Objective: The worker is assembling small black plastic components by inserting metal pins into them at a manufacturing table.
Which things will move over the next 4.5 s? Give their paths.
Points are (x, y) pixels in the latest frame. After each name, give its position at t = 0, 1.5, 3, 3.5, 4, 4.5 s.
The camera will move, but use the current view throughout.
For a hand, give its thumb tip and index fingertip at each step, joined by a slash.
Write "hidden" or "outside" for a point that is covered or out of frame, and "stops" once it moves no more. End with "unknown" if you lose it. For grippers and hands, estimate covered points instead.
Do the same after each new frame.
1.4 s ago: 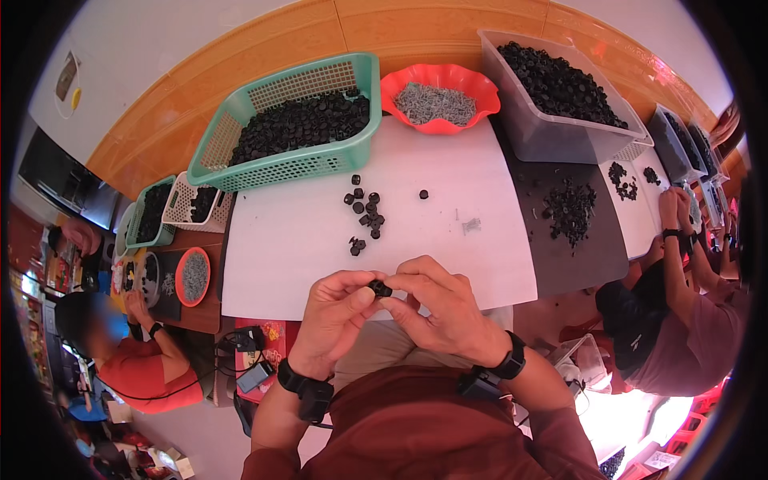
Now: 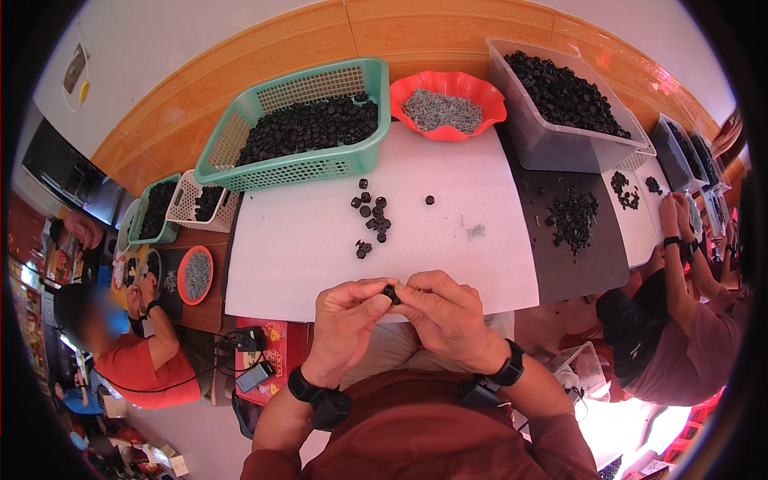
black plastic housing: (389, 292) (408, 293) (408, 288) (407, 284) (408, 282) (414, 285)
small black plastic insert: (396, 299) (413, 299) (414, 294) (413, 289) stops
left hand: (380, 302)/(381, 288) (399, 304)/(407, 286) (394, 296)/(400, 283) (392, 289)/(400, 282) (395, 287)/(402, 279) (400, 291)/(408, 280)
right hand: (402, 307)/(398, 288) (416, 305)/(415, 288) (411, 303)/(418, 285) (414, 295)/(417, 277) (421, 293)/(422, 277) (421, 296)/(428, 281)

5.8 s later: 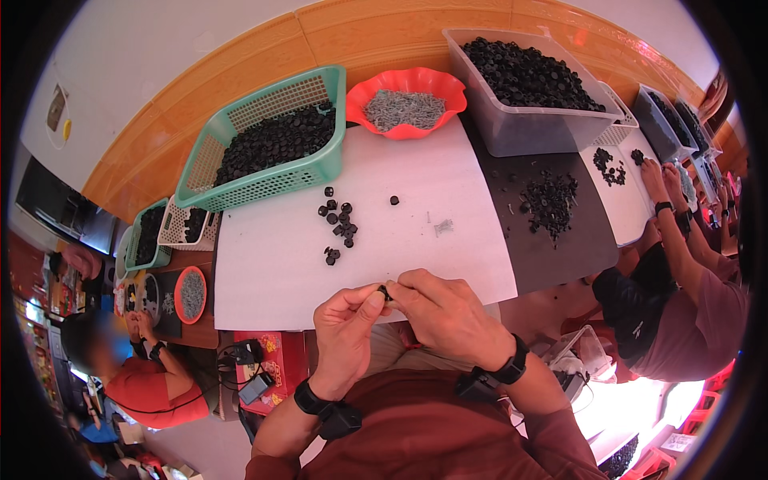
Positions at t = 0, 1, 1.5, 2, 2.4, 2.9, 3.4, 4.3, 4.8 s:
black plastic housing: (383, 292) (395, 306) (390, 316) (400, 336) (363, 317) (341, 299) (263, 147) hidden hidden
small black plastic insert: (394, 200) (394, 200) (394, 200) (394, 200) (394, 200) (394, 200) (394, 200) (394, 200) (401, 221)
thin metal pin: hidden hidden hidden hidden hidden hidden (430, 219) (423, 282) (452, 262)
right hand: (409, 306)/(392, 286) (412, 312)/(411, 310) (400, 323)/(391, 306) (399, 342)/(394, 332) (440, 251)/(438, 238) (438, 221)/(438, 218) (437, 228)/(437, 215) (429, 283)/(429, 272) (456, 269)/(461, 262)

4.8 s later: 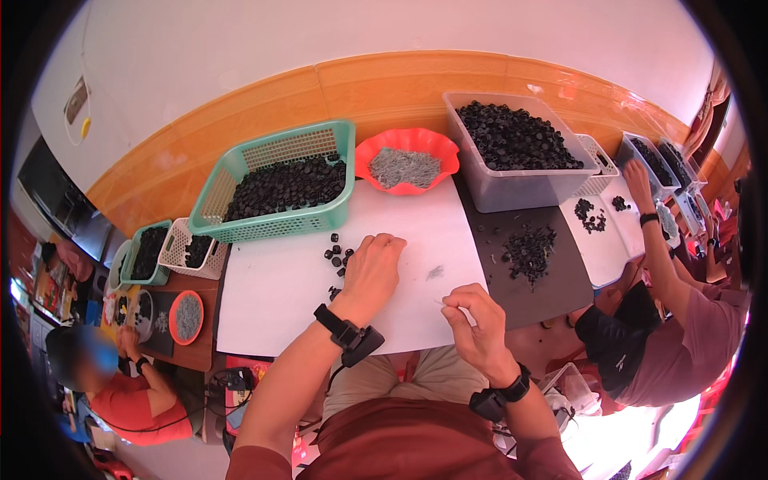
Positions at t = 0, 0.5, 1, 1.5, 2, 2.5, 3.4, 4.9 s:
small black plastic insert: (398, 267) (404, 288) (412, 311) (414, 324) (410, 325) (402, 324) stops
thin metal pin: (440, 302) (439, 303) (418, 315) (416, 318) (413, 321) (404, 320) (404, 322) hidden
left hand: (392, 255)/(399, 244) (403, 289)/(407, 283) (403, 310)/(411, 303) (406, 326)/(412, 317) (401, 327)/(410, 321) (392, 326)/(401, 320) (391, 327)/(398, 321) (384, 324)/(392, 318)
right hand: (444, 308)/(448, 302) (443, 309)/(447, 301) (425, 320)/(426, 312) (420, 323)/(419, 319) (421, 321)/(414, 320) (414, 322)/(407, 321) (406, 338)/(405, 318) (399, 336)/(402, 323)

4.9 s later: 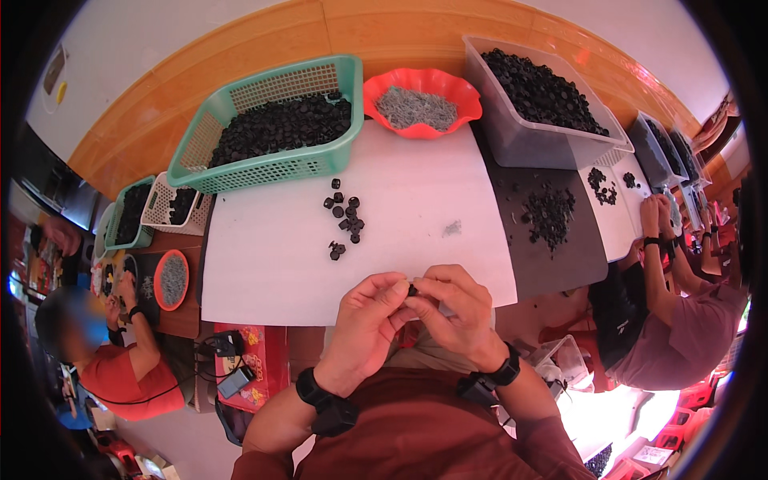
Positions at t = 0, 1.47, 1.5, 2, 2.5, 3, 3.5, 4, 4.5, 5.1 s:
small black plastic insert: (412, 290) (421, 279) (421, 280) (424, 275) (424, 274) (426, 275) (432, 272) (435, 274) (438, 278) (453, 292)
black plastic housing: (346, 224) (347, 227) (347, 228) (337, 227) (336, 234) (336, 227) (350, 350) (348, 380) (346, 412) (314, 264)
left hand: (395, 285)/(404, 278) (345, 233)/(341, 220) (345, 235)/(341, 222) (337, 237)/(337, 221) (337, 244)/(335, 231) (337, 238)/(337, 223) (342, 371)/(342, 335) outside (335, 424)/(336, 402) (315, 278)/(309, 260)
right hand: (411, 300)/(417, 284) (416, 286)/(427, 270) (416, 287)/(427, 271) (417, 284)/(428, 269) (418, 283)/(430, 268) (420, 283)/(430, 268) (424, 281)/(435, 266) (430, 280)/(439, 265) (430, 284)/(440, 269) (441, 299)/(451, 283)

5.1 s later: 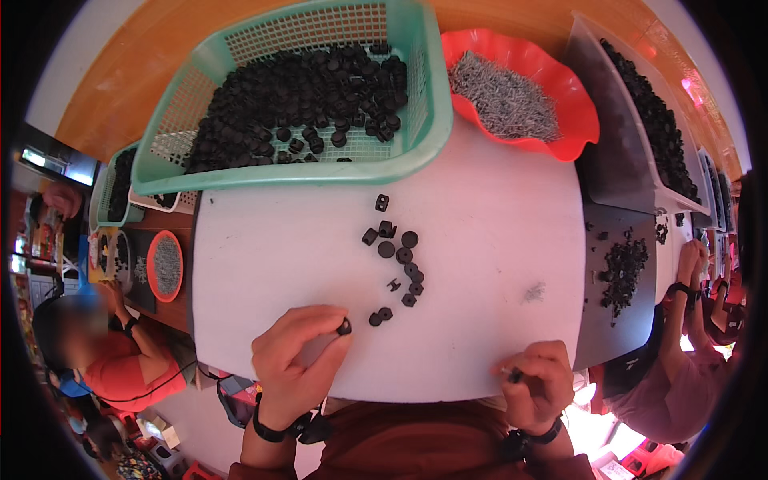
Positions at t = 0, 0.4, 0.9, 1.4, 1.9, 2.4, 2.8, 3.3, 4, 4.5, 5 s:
small black plastic insert: (515, 376) (528, 383) (537, 365) (523, 347) (518, 343) (464, 421) (441, 433) (440, 436) (438, 433) (440, 437) (440, 425)
thin metal pin: hidden hidden (526, 359) (514, 343) (509, 340) (453, 419) (432, 431) (428, 434) hidden hidden hidden
black plastic housing: (344, 326) (346, 342) (349, 326) (342, 314) (364, 369) (401, 410) (408, 421) (404, 415) (422, 421) (425, 423) (431, 424)
left hand: (343, 339)/(336, 321) (348, 352)/(340, 337) (348, 336)/(341, 317) (343, 324)/(339, 304) (361, 380)/(359, 363) (395, 420)/(397, 401) (395, 429)/(402, 411) (386, 420)/(395, 405) (405, 428)/(415, 413) (410, 430)/(419, 412) (411, 423)/(426, 407)
right hand: (498, 379)/(516, 366) (521, 390)/(530, 368) (524, 371)/(532, 354) (511, 358)/(525, 337) (505, 354)/(518, 337) (454, 424)/(470, 417) (434, 434)/(448, 432) (431, 439)/(444, 436) (435, 439)/(443, 430) (436, 441)/(446, 432) (440, 434)/(447, 429)

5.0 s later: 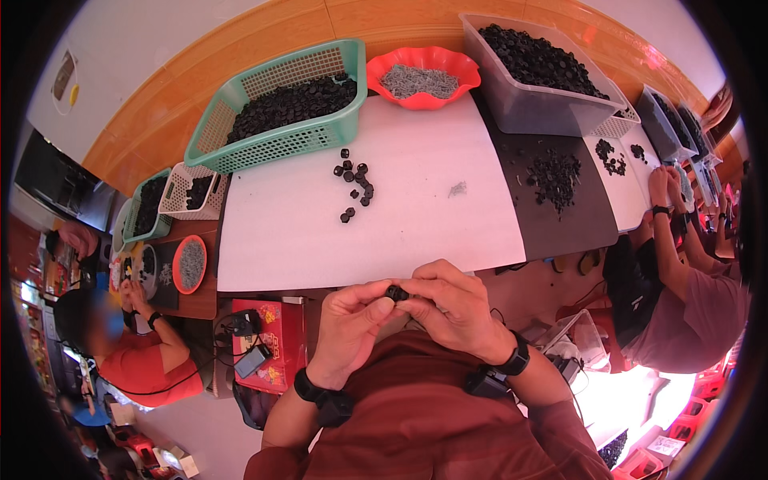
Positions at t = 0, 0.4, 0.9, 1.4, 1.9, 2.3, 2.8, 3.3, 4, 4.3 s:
black plastic housing: (394, 293) (395, 290) (396, 291) (402, 295) (407, 302) (370, 318) (353, 284) (334, 244) hidden hidden
small black plastic piece: hidden hidden hidden hidden hidden hidden hidden hidden (450, 324) (431, 329)
left hand: (380, 301)/(389, 283) (380, 298)/(388, 282) (384, 297)/(393, 283) (392, 301)/(399, 288) (400, 308)/(404, 294) (365, 324)/(362, 313) unknown
right hand: (403, 303)/(402, 284) (403, 302)/(404, 284) (404, 303)/(404, 286) (406, 305)/(410, 292) (410, 313)/(423, 304) (434, 308)/(424, 299) (397, 263)/(386, 247) (407, 291)/(405, 276) (446, 342)/(446, 324) (427, 347)/(434, 326)

